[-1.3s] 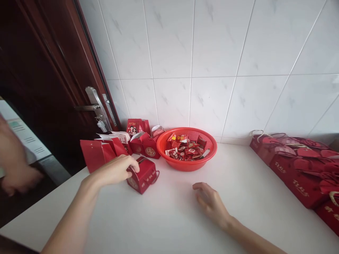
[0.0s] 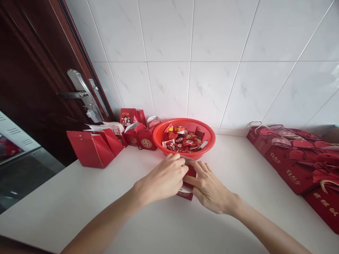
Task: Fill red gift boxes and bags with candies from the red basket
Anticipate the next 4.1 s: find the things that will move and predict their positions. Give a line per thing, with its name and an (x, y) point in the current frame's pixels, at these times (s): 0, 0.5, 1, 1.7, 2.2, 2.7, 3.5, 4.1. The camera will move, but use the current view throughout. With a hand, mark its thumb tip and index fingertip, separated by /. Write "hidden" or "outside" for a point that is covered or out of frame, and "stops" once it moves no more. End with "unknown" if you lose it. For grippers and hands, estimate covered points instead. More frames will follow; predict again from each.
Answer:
small red gift box with gold emblem and cord handles: (186, 182) (189, 179) (181, 187) (185, 183) stops
red wrapped candy: hidden hidden hidden hidden hidden (183, 138) (192, 124) (197, 123)
left hand: (180, 174)/(180, 182) (185, 178)/(178, 178) (183, 191)/(178, 170) (183, 177)/(185, 166) (180, 136)/(181, 138) (182, 129)/(182, 131) (181, 136)/(182, 132) (189, 148)/(198, 143)
right hand: (194, 185)/(181, 186) (200, 175)/(202, 174) (195, 183)/(189, 173) (191, 145)/(187, 141) (188, 148)/(185, 144) (185, 139)/(175, 137) (192, 123)/(196, 126) (199, 125)/(201, 125)

